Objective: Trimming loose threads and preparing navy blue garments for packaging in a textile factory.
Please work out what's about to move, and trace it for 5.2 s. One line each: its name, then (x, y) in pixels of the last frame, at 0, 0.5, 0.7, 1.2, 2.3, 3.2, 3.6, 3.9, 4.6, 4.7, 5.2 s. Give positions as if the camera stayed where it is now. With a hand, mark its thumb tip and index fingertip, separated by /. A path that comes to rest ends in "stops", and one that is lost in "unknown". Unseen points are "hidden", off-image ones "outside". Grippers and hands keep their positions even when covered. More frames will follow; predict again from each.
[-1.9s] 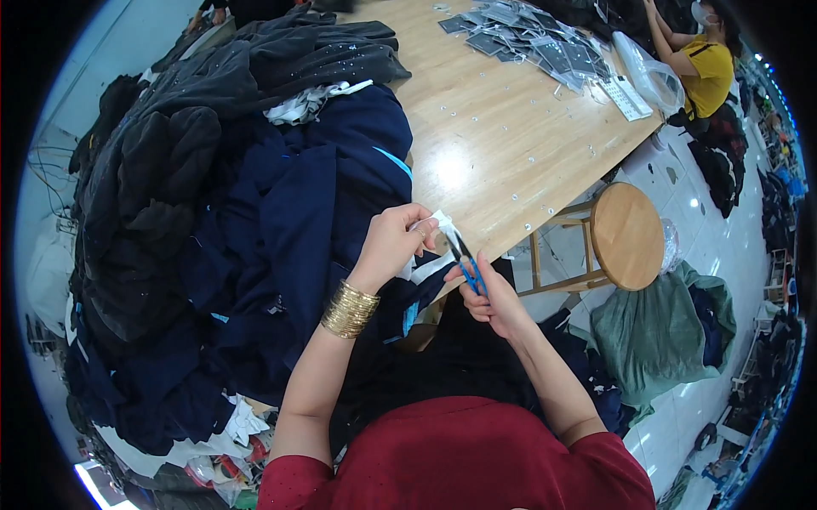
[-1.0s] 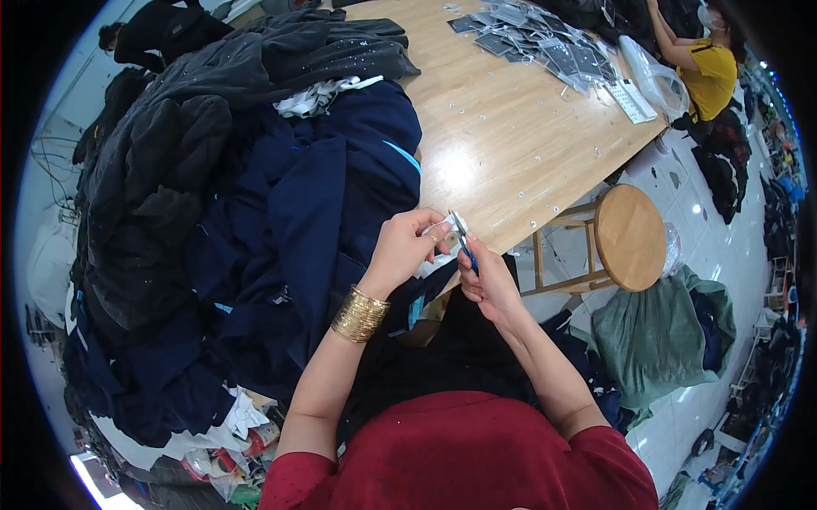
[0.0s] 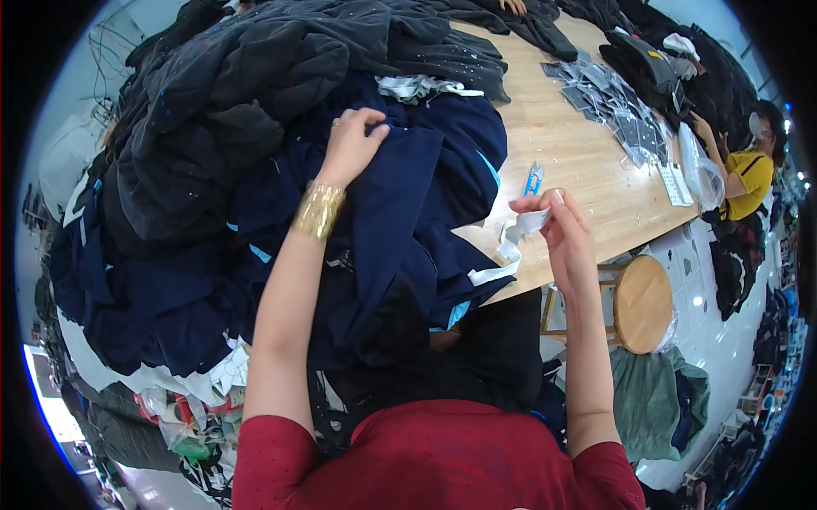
white fabric strip: (531, 221) (490, 181) (522, 198) (566, 219) (463, 214) (449, 227) (456, 325) (465, 333) (431, 315) (433, 314) (445, 312)
navy garment with light blue trim: (396, 229) (394, 244) (381, 261) (386, 257) (386, 276) (384, 282) (374, 291) (372, 294) (375, 278) (381, 274) (370, 277)
left hand: (395, 134)/(392, 125) (433, 182)/(431, 157) (396, 203)/(394, 196) (349, 151)/(349, 157) (372, 214)/(384, 209) (361, 281)/(368, 267) (340, 251)/(366, 251) (333, 253)/(364, 246) (350, 265)/(376, 263) (360, 282)/(373, 284) (424, 293)/(427, 288)
right hand: (557, 192)/(542, 203) (460, 186)/(467, 174) (484, 200)/(489, 203) (542, 216)/(543, 223) (443, 209)/(438, 223) (432, 225)/(434, 208) (439, 320)/(428, 300) (450, 326)/(440, 307) (404, 310)/(420, 296) (416, 305)/(429, 296) (440, 249)/(450, 245)

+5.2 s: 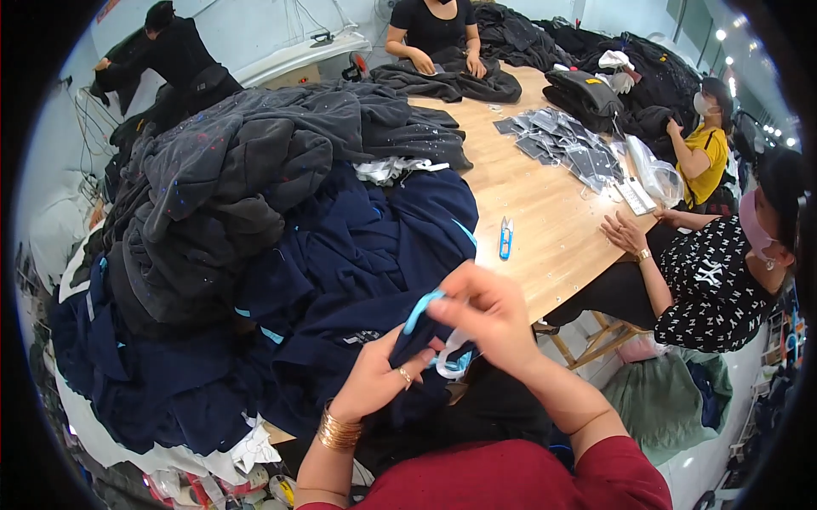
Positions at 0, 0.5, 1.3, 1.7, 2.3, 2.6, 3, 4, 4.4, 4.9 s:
white fabric strip: (449, 354) (470, 362) (449, 384) (403, 341) (392, 336) (403, 335) (397, 327) (398, 354) (395, 352) (401, 369)
navy garment with light blue trim: (377, 344) (387, 341) (380, 348) (394, 347) (383, 354) (381, 356) (380, 350) (383, 348) (390, 332) (391, 335)
left hand: (427, 347)/(429, 343) (445, 350)/(446, 346) (457, 394)/(467, 367) (413, 338)/(415, 338) (395, 314)/(399, 328) (406, 320)/(403, 334) (400, 323)/(393, 314) (397, 342)/(392, 344) (394, 353)/(394, 351) (410, 372)/(410, 365)
right hand: (435, 305)/(442, 301) (434, 327)/(435, 311) (370, 320)/(356, 328) (393, 282)/(382, 288) (414, 339)/(415, 334) (424, 339)/(416, 329) (436, 331)/(433, 325) (408, 368)/(412, 361) (410, 364)/(413, 356) (405, 365)/(403, 365)

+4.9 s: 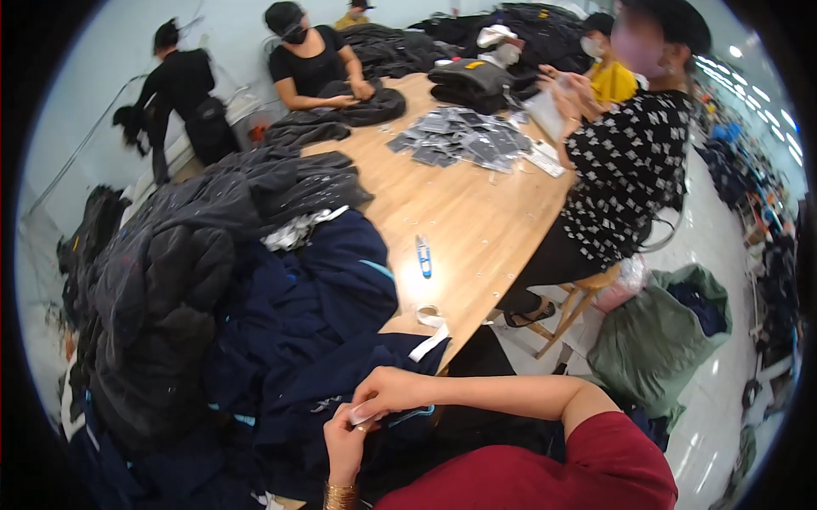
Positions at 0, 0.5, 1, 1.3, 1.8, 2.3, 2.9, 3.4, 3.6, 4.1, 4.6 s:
white fabric strip: (360, 416) (346, 414) (331, 412) (322, 411) (356, 405) (368, 409) (364, 403) (370, 396) (373, 401) (370, 397) (415, 406)
navy garment with light blue trim: (338, 389) (396, 360) (402, 352) (380, 370) (327, 405) (322, 413) (317, 411) (318, 411) (318, 413) (319, 411) (333, 417)
left hand: (371, 414)/(369, 408) (321, 401)/(325, 402) (350, 365)/(349, 367) (348, 402)/(345, 403) (361, 410)/(351, 406) (373, 410)/(372, 411) (349, 399)/(364, 402) (355, 396)/(370, 396) (358, 395)/(371, 396) (349, 427)/(348, 430) (386, 452)/(383, 456)
right hand: (357, 412)/(360, 411) (352, 419)/(346, 412) (346, 406)/(330, 397) (357, 419)/(355, 419) (369, 401)/(366, 394) (377, 396)/(365, 394) (376, 409)/(363, 391) (371, 388)/(373, 382) (368, 394)/(379, 386) (392, 339)/(395, 353) (428, 314)/(442, 330)

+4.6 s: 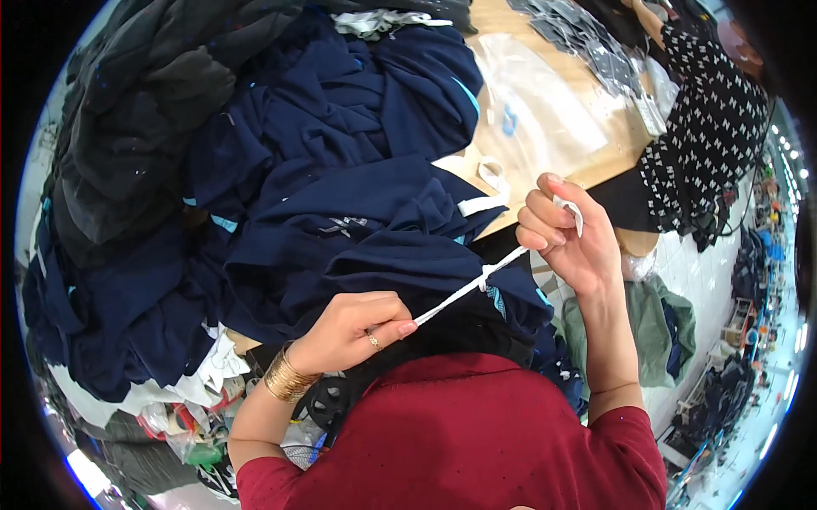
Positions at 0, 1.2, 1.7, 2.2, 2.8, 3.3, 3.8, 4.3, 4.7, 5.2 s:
white fabric strip: (485, 275) (407, 262) (429, 265) (445, 273) hidden hidden hidden hidden hidden hidden
white fabric strip: (493, 189) (493, 189) (493, 189) (493, 189) (493, 189) (508, 208) (523, 228) (521, 147) outside (414, 10)
navy garment with light blue trim: (364, 249) (346, 242) (339, 242) (345, 244) (565, 387) (606, 459) (579, 417) (576, 419) (576, 419) hidden
left hand: (411, 321)/(401, 323) (420, 281)/(407, 299) (422, 264)/(428, 267) (405, 268)/(404, 278) (518, 285)/(527, 253) (543, 270)/(569, 249) (499, 217)/(525, 201) (498, 138)/(491, 131) outside (458, 56)/(438, 66)
right hand: (558, 173)/(565, 199) (438, 290)/(435, 285) (447, 268)/(450, 254) (478, 280)/(488, 272) (719, 357)/(707, 344) outside (633, 452)/(629, 454) (632, 443)/(629, 442) (599, 265)/(601, 254) (506, 115)/(514, 114)

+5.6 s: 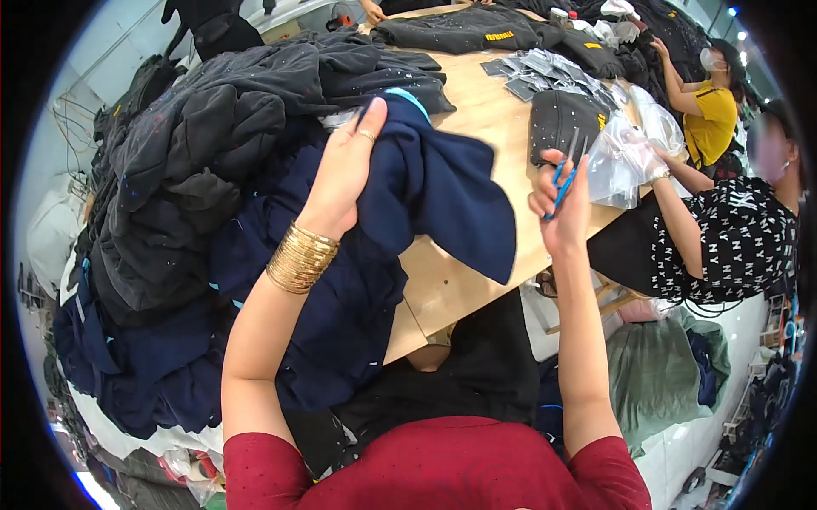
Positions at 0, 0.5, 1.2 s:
blue thread snips: (564, 178) (462, 251) (626, 160)
navy garment with light blue trim: (421, 191) (351, 266) (351, 216)
left hand: (378, 100)/(401, 118) (292, 149)/(325, 155) (167, 259)/(165, 217)
right hand: (578, 159)/(542, 152) (453, 257)/(456, 217) (603, 160)/(595, 147)

